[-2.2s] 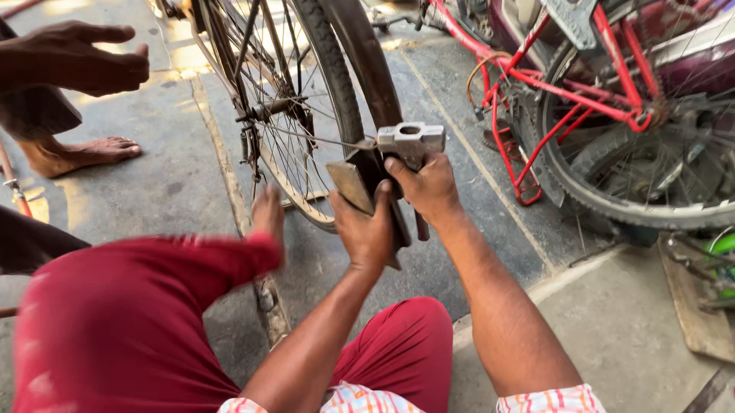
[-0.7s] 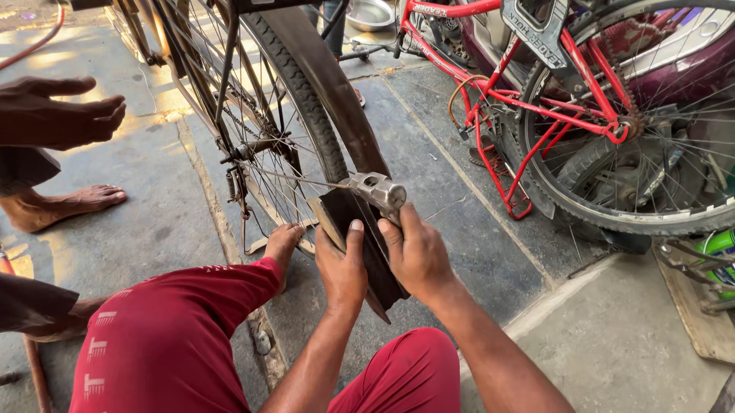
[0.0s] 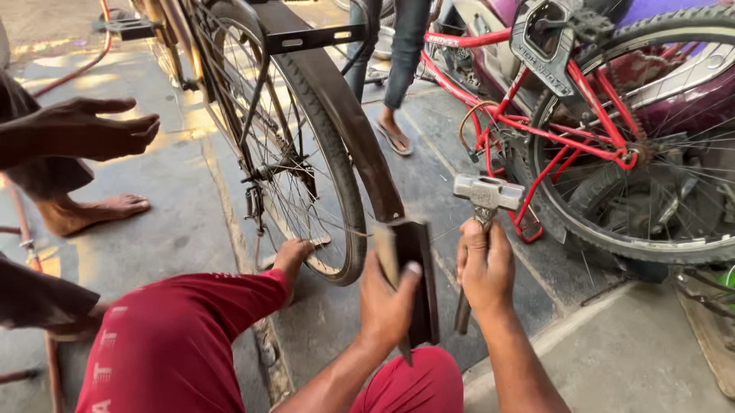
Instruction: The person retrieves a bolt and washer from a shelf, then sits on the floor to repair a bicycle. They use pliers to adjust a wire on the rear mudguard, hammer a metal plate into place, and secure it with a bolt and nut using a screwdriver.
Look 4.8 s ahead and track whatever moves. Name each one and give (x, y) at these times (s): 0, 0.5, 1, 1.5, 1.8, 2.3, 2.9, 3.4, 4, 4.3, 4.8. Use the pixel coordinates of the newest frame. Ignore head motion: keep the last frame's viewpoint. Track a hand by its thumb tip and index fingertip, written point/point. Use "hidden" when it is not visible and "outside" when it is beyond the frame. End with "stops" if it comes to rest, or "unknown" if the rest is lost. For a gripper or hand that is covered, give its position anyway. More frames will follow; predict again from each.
steel hammer: (485, 209) (462, 263) (435, 270) (423, 250) (414, 245) (410, 248) (394, 242) (405, 238) (413, 233) (413, 229) (423, 230)
dark steel rail block: (411, 281) (380, 302) (379, 294) (387, 295) (377, 285) (369, 285) (367, 286) (364, 288) (375, 285) stops
left hand: (417, 258)/(388, 240) (387, 293)/(362, 288) (376, 267)/(360, 263) (368, 263)/(372, 251) (360, 261)/(376, 256) (356, 255)/(365, 244) (344, 248)/(348, 241) (339, 246)/(348, 234) (351, 245)/(355, 251) stops
right hand: (471, 222)/(465, 235) (450, 274)/(445, 285) (423, 284)/(425, 293) (415, 269)/(419, 268) (409, 262)/(411, 266) (405, 265)/(412, 264) (397, 266)/(403, 253) (402, 260)/(412, 244) (406, 258)/(417, 255) (405, 257)/(417, 253) (422, 267)/(429, 253)

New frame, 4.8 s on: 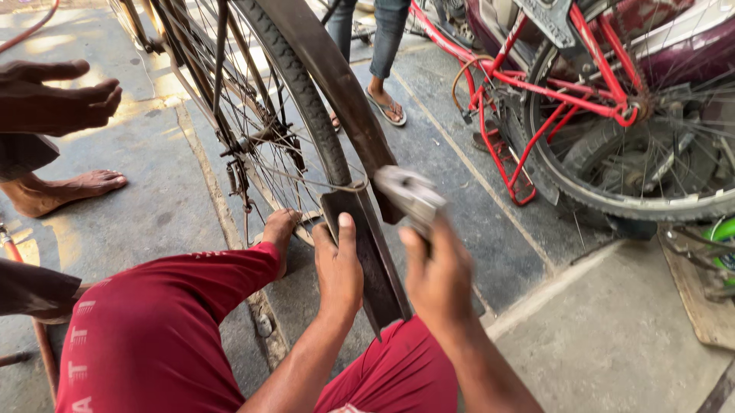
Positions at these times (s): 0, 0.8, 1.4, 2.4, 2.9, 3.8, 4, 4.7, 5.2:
steel hammer: (411, 201) (452, 221) (524, 374) (537, 408) (531, 386) stops
dark steel rail block: (370, 257) (383, 283) (349, 267) (370, 265) (362, 258) (370, 254) (367, 253) (357, 249) (349, 252)
left hand: (344, 215)/(343, 225) (374, 250)/(356, 254) (352, 249)/(327, 249) (349, 226)/(344, 234) (363, 228)/(336, 234) (357, 233)/(353, 232) (351, 235)/(346, 233) (333, 227)/(366, 226) (330, 229)/(354, 228)
right hand: (412, 238)/(420, 223) (439, 240)/(439, 236) (508, 375)/(519, 390) (524, 408)/outside (398, 271)/(401, 259) (381, 258)/(388, 260) (376, 258)/(390, 252) (365, 266)/(384, 235) (350, 270)/(371, 238)

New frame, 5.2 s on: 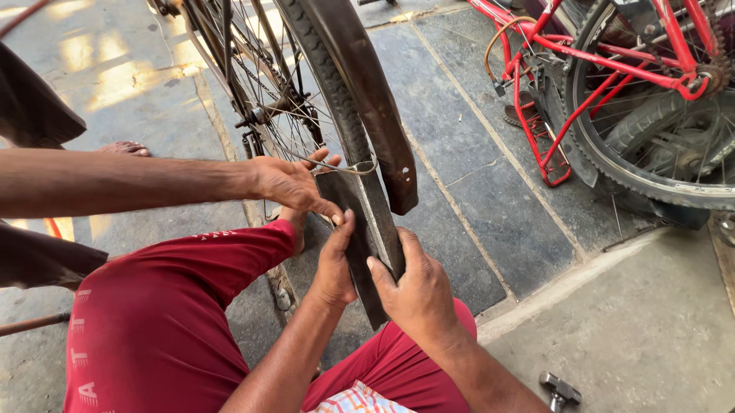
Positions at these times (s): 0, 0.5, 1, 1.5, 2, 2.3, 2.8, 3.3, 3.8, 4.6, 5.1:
steel hammer: (559, 394) (559, 394) (550, 371) (433, 208) hidden (420, 185) (384, 166) (446, 185) (525, 341) (558, 412) (558, 412)
dark steel rail block: (367, 239) (370, 239) (362, 235) (357, 236) (356, 233) (354, 233) (349, 233) (351, 238) (350, 247) (331, 286) (324, 271)
brown bicycle mudguard: (373, 98) (373, 98) (373, 98) (373, 98) (373, 98) (373, 98) (373, 98) (373, 98) (373, 98) (373, 98) (332, 71)
left hand: (348, 214)/(373, 213) (353, 218)/(372, 214) (348, 213)/(371, 215) (345, 213)/(365, 210) (345, 211)/(364, 210) (342, 200)/(363, 197) (340, 209)/(361, 209) (340, 203)/(359, 202) (339, 224)/(358, 228) (342, 295)/(330, 273) (329, 282)/(323, 261)
right hand: (369, 259)/(391, 225) (517, 359)/(556, 368) (536, 382)/(535, 395) (431, 235)/(437, 219) (510, 275)/(488, 269) (418, 212)/(417, 210) (401, 202)/(411, 193) (434, 209)/(438, 207) (515, 347)/(521, 363) (461, 285)/(482, 258) (357, 200)/(395, 155)

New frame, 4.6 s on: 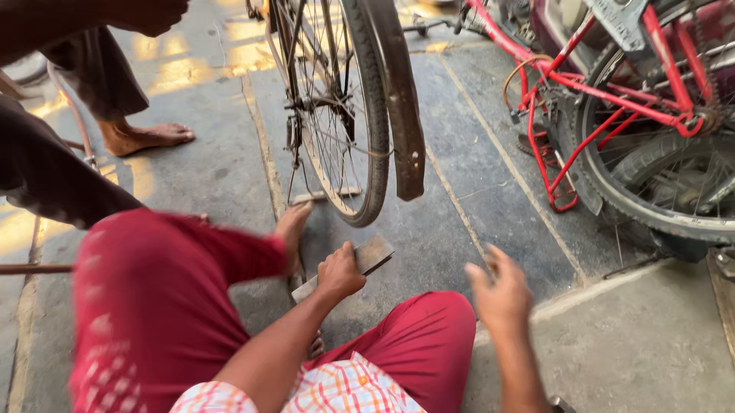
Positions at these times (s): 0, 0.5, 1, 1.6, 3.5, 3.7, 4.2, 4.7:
brown bicycle mudguard: (400, 92) (406, 87) (409, 88) (392, 99) (385, 186) stops
small metal clamp plate: hidden hidden hidden hidden outside (505, 384) (405, 257) (395, 263)
left hand: (358, 278)/(350, 257) (343, 272)/(341, 252) (371, 250)/(359, 243) (351, 155)/(341, 145) (376, 225)/(383, 212) (381, 265)/(390, 253) (395, 255)/(405, 258) (390, 259)/(396, 259)
right hand: (471, 272)/(493, 252) (390, 181)/(427, 146) (376, 193)/(400, 171) (366, 194)/(400, 165) outside (500, 378)/(510, 377) (401, 259)/(422, 236) (405, 258)/(406, 265)

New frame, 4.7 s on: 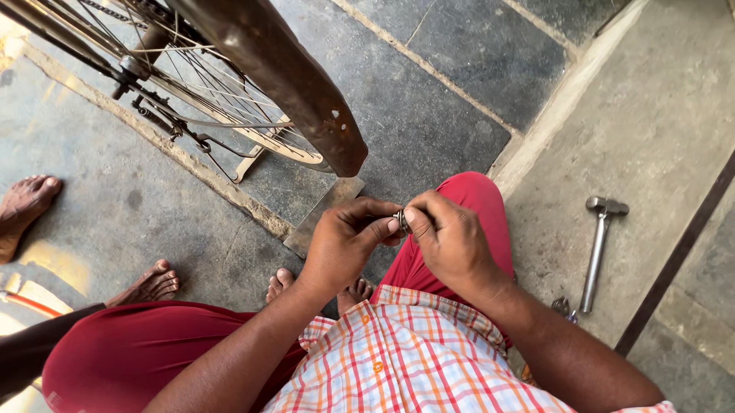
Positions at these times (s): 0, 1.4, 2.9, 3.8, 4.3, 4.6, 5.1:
right hand: (410, 210)/(414, 213) (399, 205)/(399, 207) (403, 219)/(408, 209) (398, 209)/(404, 208) (431, 204)/(439, 197) (542, 232)/(558, 224) (402, 213)/(412, 215)

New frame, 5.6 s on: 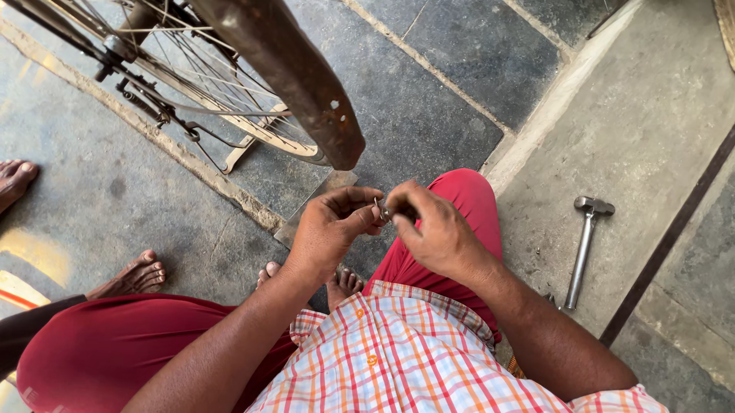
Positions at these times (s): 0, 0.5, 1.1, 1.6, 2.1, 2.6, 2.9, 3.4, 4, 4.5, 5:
brown bicycle mudguard: (296, 75) (296, 75) (296, 75) (296, 75) (296, 75) (296, 75) (296, 75) (247, 48) (243, 54) stops
small metal clamp plate: (379, 209) (380, 210) (375, 210) (376, 210) (379, 212) (387, 211) (396, 180) (353, 144) (352, 153) (350, 139) (361, 134)
small metal nut: hidden hidden hidden hidden (366, 205) (364, 196) (342, 182) (302, 154) hidden hidden (299, 161)
left hand: (376, 210)/(381, 198) (377, 211)/(379, 196) (375, 209)/(375, 197) (373, 208)/(375, 199) (369, 212)/(371, 202) (362, 202)/(368, 188) (332, 189)/(338, 174) (290, 138)/(302, 132) (303, 127)/(320, 117) (308, 174)/(324, 130) (310, 182)/(326, 122)
right hand: (395, 215)/(397, 207) (393, 207)/(398, 214) (385, 210)/(390, 213) (385, 210)/(391, 212) (383, 218)/(382, 209) (386, 218)/(391, 209) (386, 191)/(394, 178) (348, 154)/(352, 139) (348, 165)/(346, 147) (341, 148)/(343, 128) (354, 146)/(354, 127)

